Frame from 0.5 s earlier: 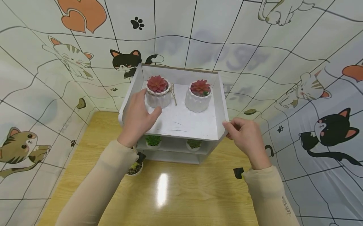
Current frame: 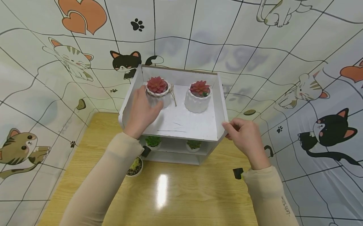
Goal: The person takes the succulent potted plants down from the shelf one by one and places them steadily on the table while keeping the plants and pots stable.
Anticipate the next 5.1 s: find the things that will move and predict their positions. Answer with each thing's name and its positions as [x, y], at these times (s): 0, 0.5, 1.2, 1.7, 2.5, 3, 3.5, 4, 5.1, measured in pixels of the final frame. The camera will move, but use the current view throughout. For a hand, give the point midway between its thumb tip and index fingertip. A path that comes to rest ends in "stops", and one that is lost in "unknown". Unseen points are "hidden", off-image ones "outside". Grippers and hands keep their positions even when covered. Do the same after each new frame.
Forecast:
red succulent in white pot with twine bow: [158, 92] [158, 92] [158, 92] [158, 92] [158, 94] [158, 96] [159, 99] [155, 103] [151, 111]
left hand: [156, 93] [158, 91] [161, 88] [162, 88] [162, 89] [162, 92] [162, 96] [160, 100] [156, 109]

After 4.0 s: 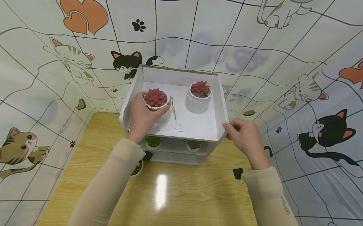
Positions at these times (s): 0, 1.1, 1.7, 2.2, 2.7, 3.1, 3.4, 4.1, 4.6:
red succulent in white pot with twine bow: [156, 104] [152, 111] [152, 114] [151, 117] [150, 118] [149, 121] [149, 124] [146, 131] [145, 136]
left hand: [161, 100] [157, 109] [157, 113] [156, 115] [156, 118] [154, 121] [154, 123] [150, 131] [150, 135]

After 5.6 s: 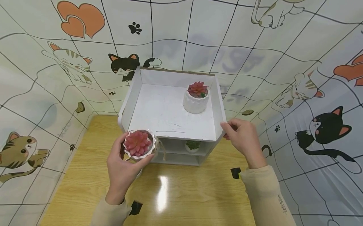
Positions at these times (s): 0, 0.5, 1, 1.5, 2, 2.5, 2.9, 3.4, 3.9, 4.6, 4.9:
red succulent in white pot with twine bow: [140, 145] [142, 149] [145, 150] [146, 153] [147, 155] [150, 158] [151, 161] [153, 163] [155, 165] [156, 168] [156, 169]
left hand: [144, 145] [146, 148] [149, 151] [151, 154] [152, 156] [154, 159] [154, 161] [156, 164] [159, 167] [160, 169] [160, 170]

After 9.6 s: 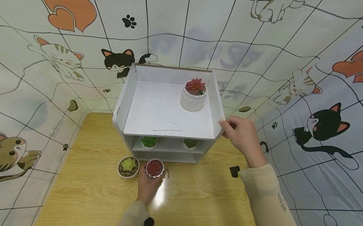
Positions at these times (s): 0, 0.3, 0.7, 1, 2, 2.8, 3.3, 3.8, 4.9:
left hand: [158, 169] [158, 169] [158, 168] [158, 169] [153, 170] [135, 152] [124, 138] [116, 122] [121, 109]

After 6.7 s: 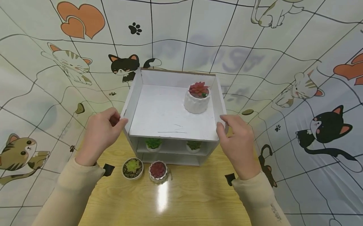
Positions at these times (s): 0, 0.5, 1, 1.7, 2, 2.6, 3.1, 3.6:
right hand: [223, 120] [212, 114] [205, 107] [203, 98] [201, 97] stops

